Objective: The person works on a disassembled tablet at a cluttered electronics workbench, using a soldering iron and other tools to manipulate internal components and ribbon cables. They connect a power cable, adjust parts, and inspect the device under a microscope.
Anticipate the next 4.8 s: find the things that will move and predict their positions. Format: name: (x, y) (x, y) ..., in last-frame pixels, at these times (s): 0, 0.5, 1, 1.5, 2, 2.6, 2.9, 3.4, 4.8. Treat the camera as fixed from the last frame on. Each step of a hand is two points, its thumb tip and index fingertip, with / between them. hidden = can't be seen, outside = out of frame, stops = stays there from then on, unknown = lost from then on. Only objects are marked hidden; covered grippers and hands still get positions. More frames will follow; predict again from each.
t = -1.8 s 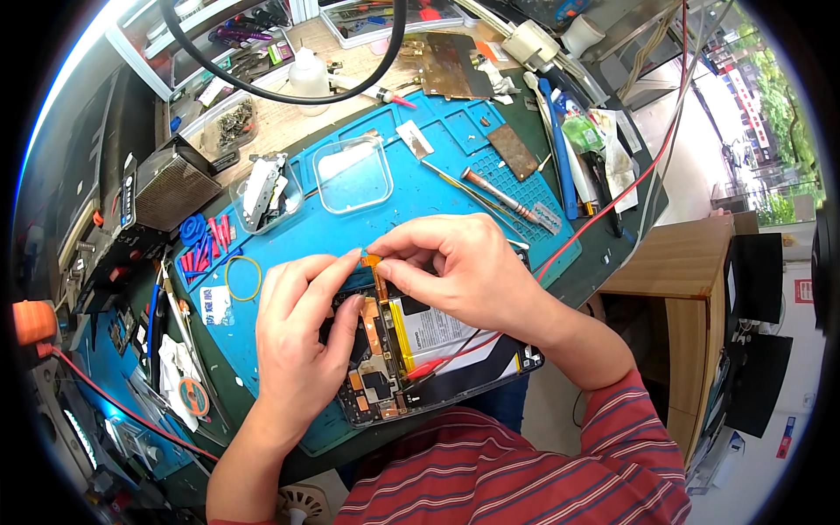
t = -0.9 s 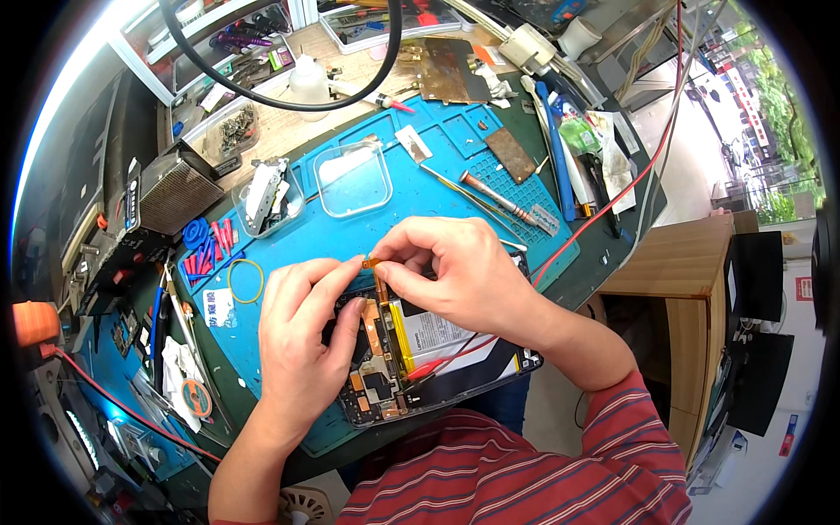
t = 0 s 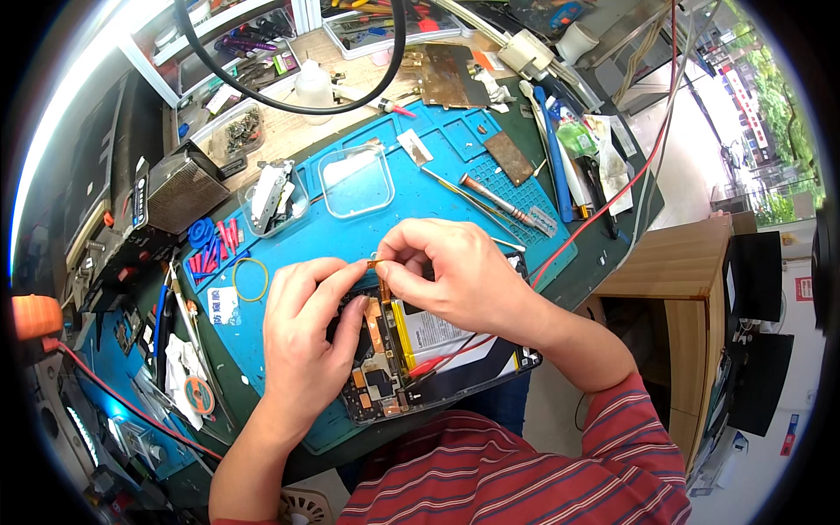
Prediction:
orange ribbon cable: (379, 277) (388, 309) (388, 310) (384, 324) (384, 324) (384, 324) (384, 324) (384, 324) hidden
red and black power leads with clips: (478, 346) (478, 346) (478, 346) (535, 315) (532, 322) (531, 326) (530, 326) (524, 323) (534, 328)
left hand: (355, 301)/(360, 266) (353, 303)/(363, 267) (364, 344)/(378, 274) (362, 406)/(376, 361) (374, 409)/(371, 358) (406, 432)/(380, 351) (406, 429)/(382, 347) (401, 417)/(378, 338) (404, 392)/(384, 329)
right hand: (383, 273)/(388, 261) (414, 330)/(404, 311) (431, 341)/(409, 306) (443, 368)/(427, 332) (420, 379)/(402, 337) (414, 399)/(409, 340) (413, 398)/(409, 339) (414, 401)/(408, 339) (486, 157)/(501, 143)

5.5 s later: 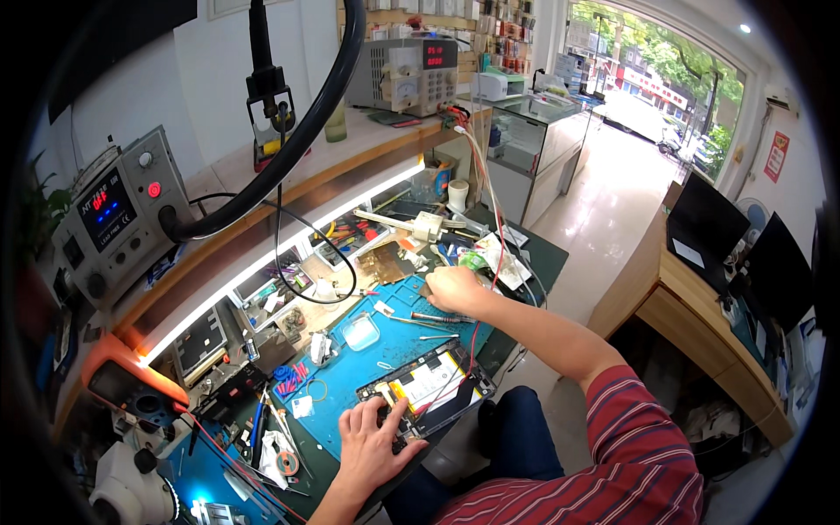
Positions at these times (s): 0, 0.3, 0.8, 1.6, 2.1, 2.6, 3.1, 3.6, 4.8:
white multi-head charging cable: (533, 297) (533, 297) (533, 297) (533, 297) (533, 297) (533, 297) (533, 297) (533, 297) (494, 350)
left hand: (425, 445)/(405, 403) (425, 444)/(402, 402) (423, 445)/(400, 402) (417, 448)/(391, 385) (417, 444)/(401, 398) (414, 443)/(398, 400) (412, 444)/(395, 400) (407, 444)/(393, 398) (398, 449)/(385, 402)
right hand: (433, 296)/(437, 291) (433, 296)/(438, 292) (428, 303)/(437, 290) (490, 334)/(486, 318) (502, 361)/(498, 347) (495, 361)/(490, 351) (504, 351)/(501, 343) (522, 347)/(520, 338) (497, 363)/(487, 368)

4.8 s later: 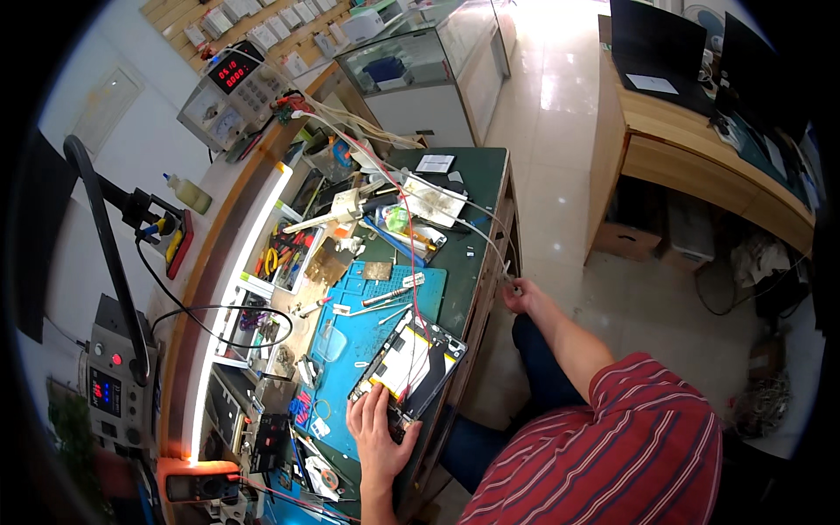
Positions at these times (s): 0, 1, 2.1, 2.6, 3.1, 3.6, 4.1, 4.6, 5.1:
white multi-head charging cable: (504, 266) (601, 279) (546, 264) (529, 260) (521, 252) (511, 250) (503, 247) (501, 248) (510, 257)
right hand: (513, 278)/(507, 287) (697, 260)/(695, 261) (468, 299)/(464, 294) (465, 299)/(464, 298) (465, 312)/(465, 306) (461, 311)/(462, 308) (457, 312)/(457, 310) stops

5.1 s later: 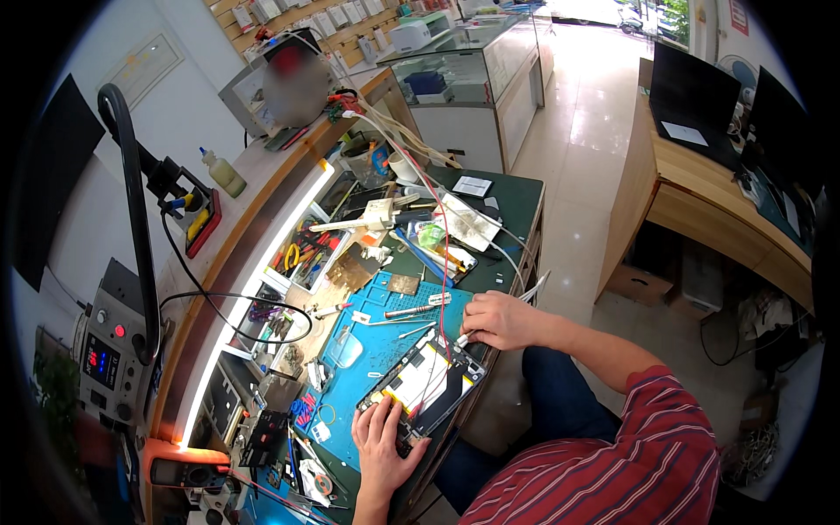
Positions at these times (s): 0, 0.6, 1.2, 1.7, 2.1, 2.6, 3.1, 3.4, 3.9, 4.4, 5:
white multi-head charging cable: (532, 290) (522, 294) (523, 291) (525, 289) (541, 281) (539, 316) (505, 295) stops
right hand: (472, 343)/(470, 336) (478, 337)/(473, 331) (475, 339)/(473, 333) (475, 338)/(471, 333) (494, 315)/(491, 310) (555, 332)/(555, 324) (505, 389)/(498, 382) (494, 394)/(487, 389) (487, 395)/(478, 391) (436, 414)/(419, 407) (430, 414)/(418, 405)

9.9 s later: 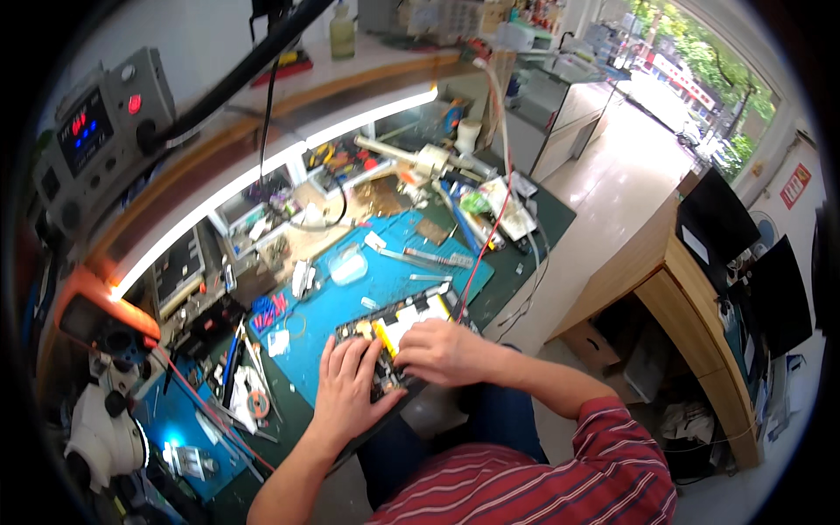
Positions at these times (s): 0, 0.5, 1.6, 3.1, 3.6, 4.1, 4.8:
left hand: (400, 393)/(378, 342) (402, 393)/(380, 340) (387, 388)/(374, 339) stops
right hand: (411, 375)/(404, 363) (414, 371)/(407, 360) (488, 386)/(490, 385) (513, 379)/(515, 373) stops

